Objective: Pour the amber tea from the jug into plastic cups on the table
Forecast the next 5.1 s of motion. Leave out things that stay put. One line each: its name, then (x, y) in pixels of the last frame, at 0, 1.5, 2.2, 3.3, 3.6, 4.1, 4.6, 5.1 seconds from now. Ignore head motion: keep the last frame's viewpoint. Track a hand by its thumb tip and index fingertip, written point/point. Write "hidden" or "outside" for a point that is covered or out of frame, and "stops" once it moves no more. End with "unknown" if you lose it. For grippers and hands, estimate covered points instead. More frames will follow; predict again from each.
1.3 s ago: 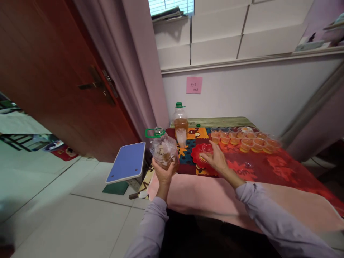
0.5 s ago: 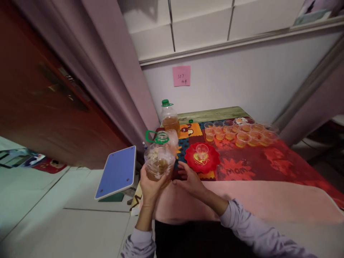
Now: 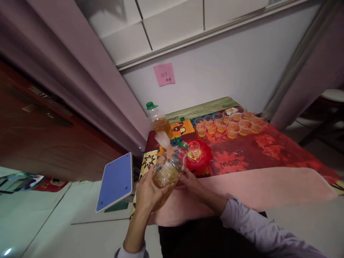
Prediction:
left hand: (168, 183)/(154, 164) (169, 177)/(159, 163) stops
right hand: (176, 175)/(174, 167) (183, 164)/(173, 168) stops

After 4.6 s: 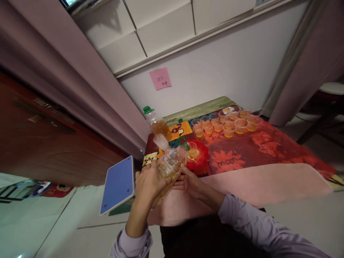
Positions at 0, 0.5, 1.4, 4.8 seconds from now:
open clear tea jug with green handle: (170, 168) (170, 168) (169, 167) (149, 174)
left hand: (169, 177)/(158, 164) (169, 177)/(158, 164) (170, 178)/(159, 162) (157, 187)/(143, 176)
right hand: (181, 164)/(171, 170) (180, 164)/(170, 170) (179, 165)/(174, 165) (183, 135)/(182, 128)

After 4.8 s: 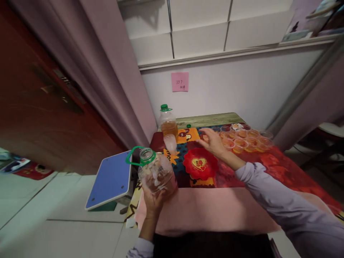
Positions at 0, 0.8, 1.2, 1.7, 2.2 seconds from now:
clear plastic cup: hidden (169, 141) (182, 131) (197, 160) (200, 158)
left hand: (164, 188)/(148, 174) (164, 191)/(147, 175) (164, 190)/(148, 175) (165, 189)/(148, 175) (171, 185)/(153, 171)
right hand: (198, 139)/(198, 132) (169, 143)/(171, 143) (184, 136)/(184, 137) (200, 163)/(199, 163) (192, 175)/(192, 169)

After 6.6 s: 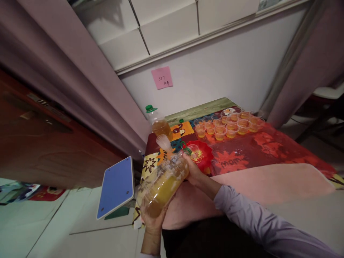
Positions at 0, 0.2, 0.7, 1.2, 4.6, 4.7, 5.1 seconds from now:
open clear tea jug with green handle: (163, 183) (163, 182) (163, 183) (163, 183) (139, 184) (144, 183) (146, 183)
right hand: (182, 153)/(175, 158) (183, 153)/(175, 157) (183, 152)/(175, 156) (183, 151)/(175, 156) (186, 157)/(188, 145) (190, 154)/(194, 141) (189, 154)/(193, 145)

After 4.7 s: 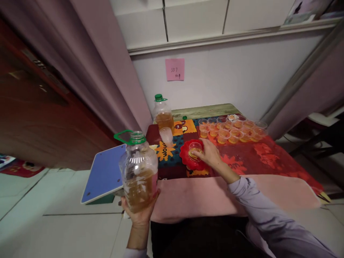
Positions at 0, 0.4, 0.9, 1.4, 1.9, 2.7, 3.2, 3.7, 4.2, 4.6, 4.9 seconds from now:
open clear tea jug with green handle: (139, 173) (140, 174) (144, 175) (144, 175) (145, 174) (147, 175) (148, 175) (147, 174) (148, 174) (152, 178) (156, 181)
clear plastic cup: (195, 150) (194, 149) (213, 135) stops
clear plastic cup: hidden hidden hidden hidden (164, 135) (166, 136) (166, 126) (195, 148) (194, 153) stops
left hand: (120, 198)/(133, 180) (120, 196)/(134, 180) (122, 196)/(134, 178) (123, 197)/(132, 179) (123, 198)/(134, 182) (124, 195)/(140, 184) (125, 197)/(139, 184) (124, 197)/(137, 181) (125, 192)/(141, 180) unknown
right hand: (192, 151)/(197, 139) (190, 152)/(195, 143) (208, 136)/(214, 128) (206, 137)/(213, 131) (180, 136)/(177, 133) (167, 136)/(167, 138) (168, 128)/(167, 129) (198, 150)/(198, 152) (198, 154)/(196, 151) (180, 167)/(181, 151) (181, 169)/(179, 156)

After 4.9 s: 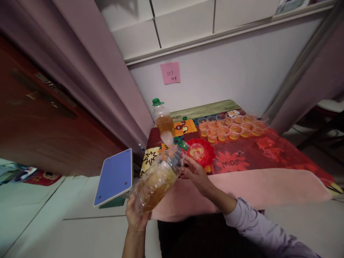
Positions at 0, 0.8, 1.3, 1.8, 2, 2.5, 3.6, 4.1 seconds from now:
open clear tea jug with green handle: (158, 181) (164, 175) stops
left hand: (134, 192)/(140, 184) (143, 180)/(145, 177) (145, 178)/(145, 176) (144, 176)/(145, 176) stops
right hand: (180, 168)/(178, 155) (188, 163)/(183, 158) (189, 163)/(184, 158) stops

